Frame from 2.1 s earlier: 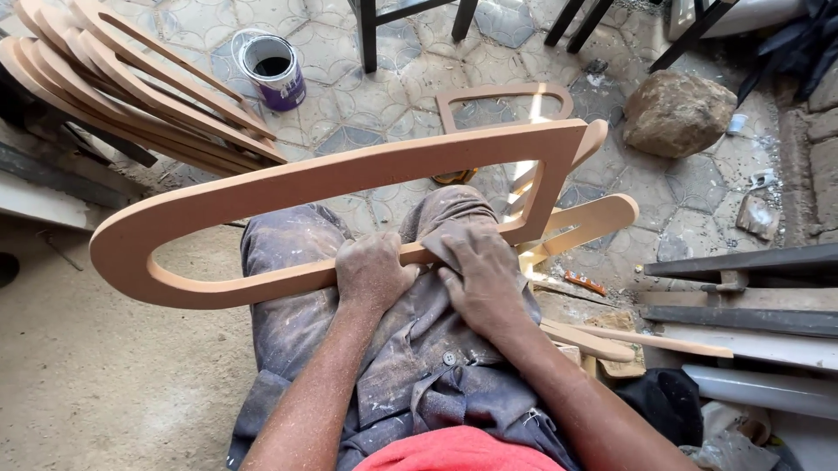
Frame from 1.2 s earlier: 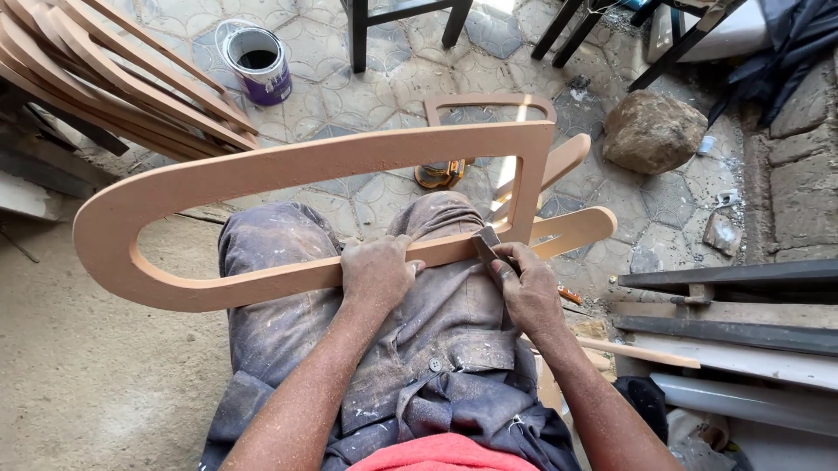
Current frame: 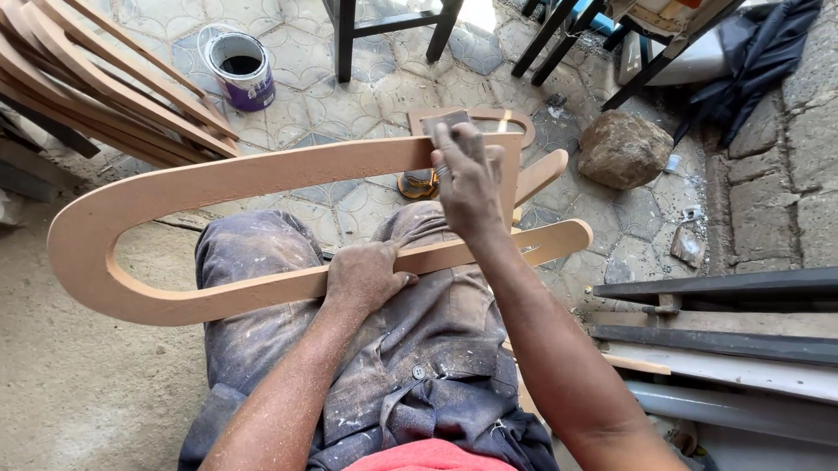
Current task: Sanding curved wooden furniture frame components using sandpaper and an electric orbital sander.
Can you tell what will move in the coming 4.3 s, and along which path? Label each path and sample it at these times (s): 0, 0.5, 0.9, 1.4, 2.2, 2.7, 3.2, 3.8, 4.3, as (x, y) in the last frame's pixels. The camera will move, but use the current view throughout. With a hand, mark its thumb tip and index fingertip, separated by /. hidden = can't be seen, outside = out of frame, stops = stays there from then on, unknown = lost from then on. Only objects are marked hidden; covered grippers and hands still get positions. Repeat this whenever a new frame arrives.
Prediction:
arched wooden frame: (288, 169) (293, 184) (291, 179) (290, 185) (291, 189) (295, 190) (278, 173) (279, 171) (280, 178)
small piece of sandpaper: (445, 126) (555, 144) (532, 217) (472, 245) (494, 242) (486, 229) (494, 244) (500, 236) (529, 216)
right hand: (437, 150)/(438, 124) (550, 153)/(553, 147) (526, 239)/(543, 214) (469, 265)/(486, 245) (501, 254)/(502, 235) (490, 244)/(488, 231) (491, 259)/(500, 239) (498, 256)/(501, 224) (536, 236)/(532, 206)

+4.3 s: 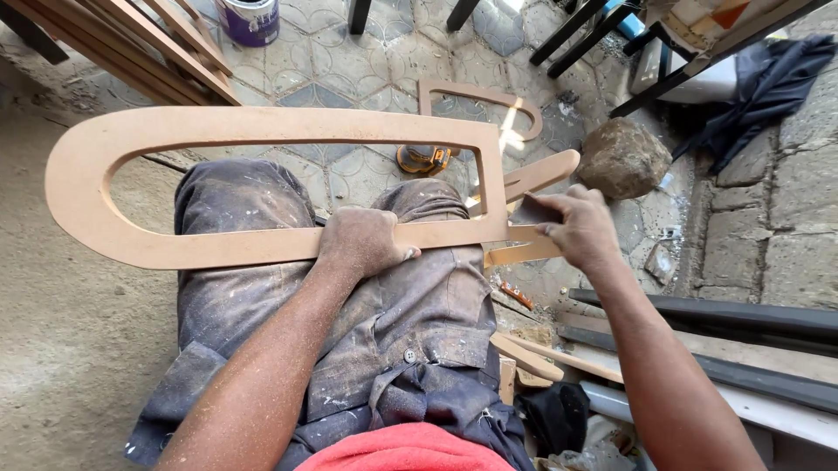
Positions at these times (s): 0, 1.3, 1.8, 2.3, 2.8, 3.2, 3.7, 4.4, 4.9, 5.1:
arched wooden frame: (281, 124) (292, 114) (305, 118) (310, 113) (319, 113) (314, 115) (273, 113) (289, 138) stops
small piece of sandpaper: (532, 212) (477, 212) (473, 204) (479, 221) (469, 213) (474, 218) (446, 201) stops
left hand: (410, 252)/(382, 237) (405, 251)/(382, 233) (418, 248)/(377, 237) (419, 249)/(375, 238) (420, 249)/(376, 237) (416, 247)/(372, 236) (380, 235)/(342, 224) (381, 244)/(358, 232) (379, 241)/(358, 228) (388, 241)/(359, 229)
right hand: (535, 233)/(537, 202) (487, 223)/(486, 221) (470, 222)/(474, 217) (484, 234)/(486, 230) (471, 227)/(476, 219) (480, 230)/(483, 221) (441, 215)/(455, 189) (450, 216)/(456, 198) (448, 214)/(448, 205) (451, 218)/(451, 208)

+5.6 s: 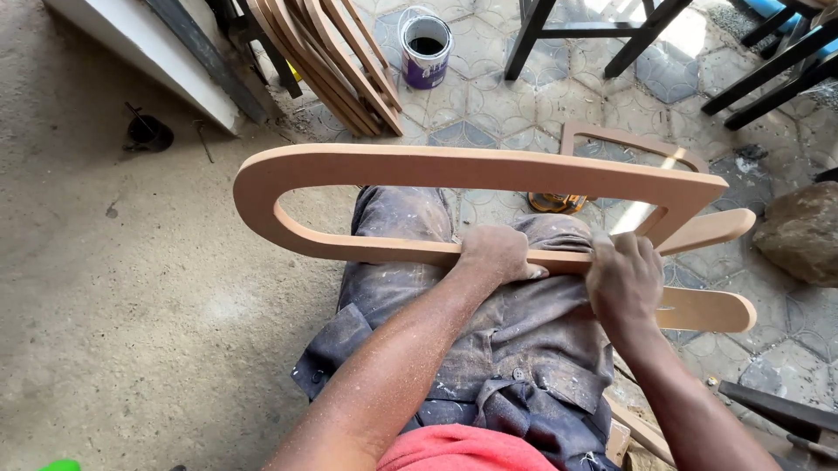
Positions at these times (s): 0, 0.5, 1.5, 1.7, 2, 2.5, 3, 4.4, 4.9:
arched wooden frame: (474, 169) (476, 163) (475, 155) (472, 153) (478, 156) (479, 156) (481, 155) (429, 166) (429, 181)
small piece of sandpaper: (598, 243) (597, 249) (595, 246) (596, 256) (603, 255) (599, 249) (600, 259) (653, 313) (608, 256)
right hand: (596, 253)/(596, 243) (596, 263)/(597, 255) (596, 254)/(602, 241) (603, 257)/(602, 246) (608, 261)/(614, 250) (600, 255)/(601, 247) (608, 268)/(611, 254) (635, 328)/(666, 302) (590, 274)/(595, 271)

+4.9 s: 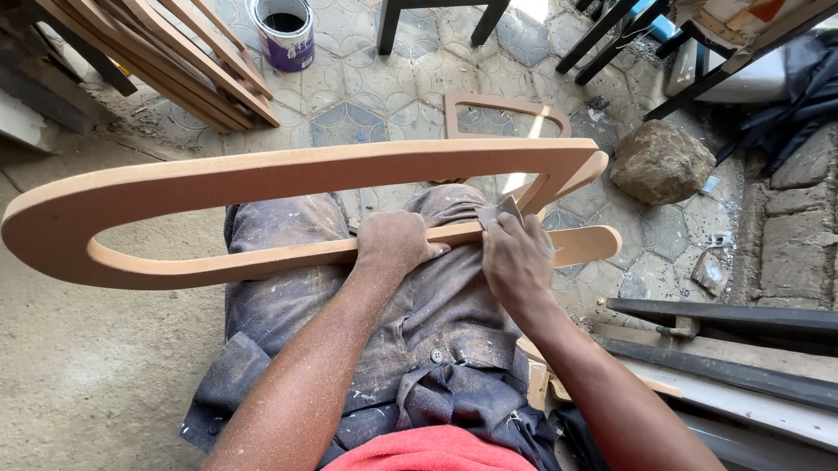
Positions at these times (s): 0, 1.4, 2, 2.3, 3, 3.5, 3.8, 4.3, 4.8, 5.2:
arched wooden frame: (308, 171) (368, 143) (316, 160) (314, 158) (342, 156) (340, 155) (335, 160) (346, 162) (438, 141) (487, 68)
small piece of sandpaper: (498, 213) (491, 212) (541, 217) (487, 223) (494, 188) (494, 186) (470, 235) (407, 244) (408, 236) (505, 212)
left hand: (440, 251)/(409, 241) (436, 247)/(411, 234) (435, 248)/(406, 234) (433, 250)/(406, 236) (421, 245)/(409, 254) (422, 247)/(409, 246) (426, 261)/(410, 246) (201, 157)/(168, 131) (323, 187)/(304, 165) (431, 210)/(419, 196)
right hand: (485, 233)/(489, 229) (488, 230)/(491, 228) (529, 236)/(541, 225) (480, 243)/(488, 229) (481, 199)/(506, 175) (481, 197)/(509, 168) (465, 227)/(481, 217) (407, 220)/(414, 231) (408, 209)/(416, 225) (498, 192)/(520, 193)

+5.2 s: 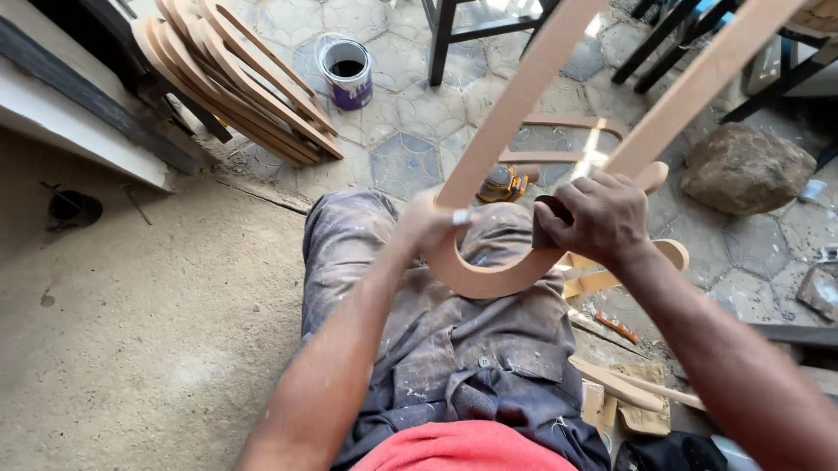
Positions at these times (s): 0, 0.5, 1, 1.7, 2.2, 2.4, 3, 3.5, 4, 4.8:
arched wooden frame: (524, 85) (433, 67) (357, 57) (313, 40) (224, 28) (261, 35) (437, 62) (413, 31) (498, 56) (410, 38)
small piece of sandpaper: (549, 222) (496, 253) (490, 255) (456, 218) (443, 224) (439, 220) (463, 208) (467, 212) (494, 192) (449, 189)
left hand: (474, 222)/(463, 210) (459, 139)/(445, 166) (428, 163)/(427, 177) (418, 169)/(416, 181) (420, 186)/(416, 211) (417, 173)/(409, 194) (464, 173)/(439, 191) (454, 122)/(450, 149) (488, 112)/(480, 143) (440, 87)/(435, 122)
right hand: (540, 203)/(564, 202) (495, 247)/(512, 241) (483, 291)/(514, 228) (454, 234)/(449, 238) (442, 240)/(436, 242) (438, 233)/(434, 238) (464, 235)/(463, 228) (464, 236)/(462, 234) (489, 216)/(489, 210) (444, 208)/(435, 208)

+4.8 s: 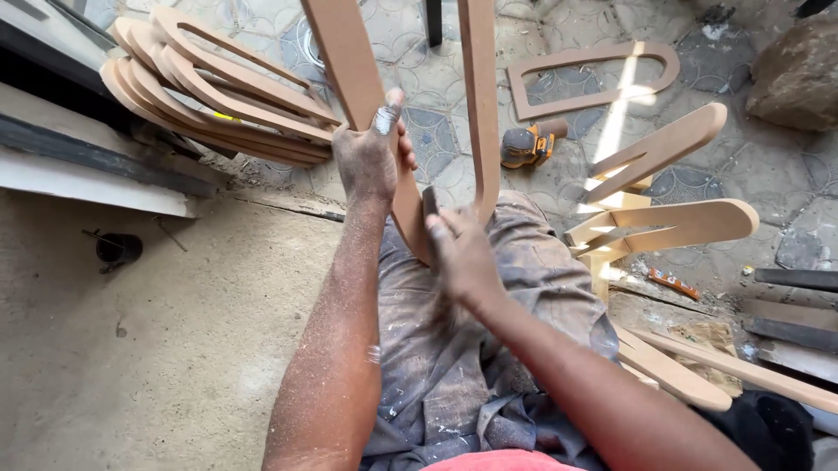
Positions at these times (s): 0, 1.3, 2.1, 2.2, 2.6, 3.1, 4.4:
arched wooden frame: (340, 46) (471, 106) (466, 124) (461, 138) (462, 143) (447, 127) (505, 129)
small piece of sandpaper: (431, 205) (548, 125) (504, 141) (497, 144) (497, 144) hidden hidden
orange and gray orbital sander: (526, 145) (526, 145) (497, 77) (504, 87) (496, 116) (405, 86) (396, 201)
left hand: (392, 94)/(397, 134) (460, 110)/(469, 131) (457, 141)/(471, 153) (450, 142)/(460, 166) (450, 207)/(459, 196) (427, 185)/(439, 194) (478, 195)/(488, 210)
right hand: (434, 219)/(427, 216) (538, 144)/(570, 147) (531, 149)/(545, 115) (544, 151)/(561, 120) (546, 174)/(557, 137) (501, 167)/(507, 105) (516, 228)/(496, 154)

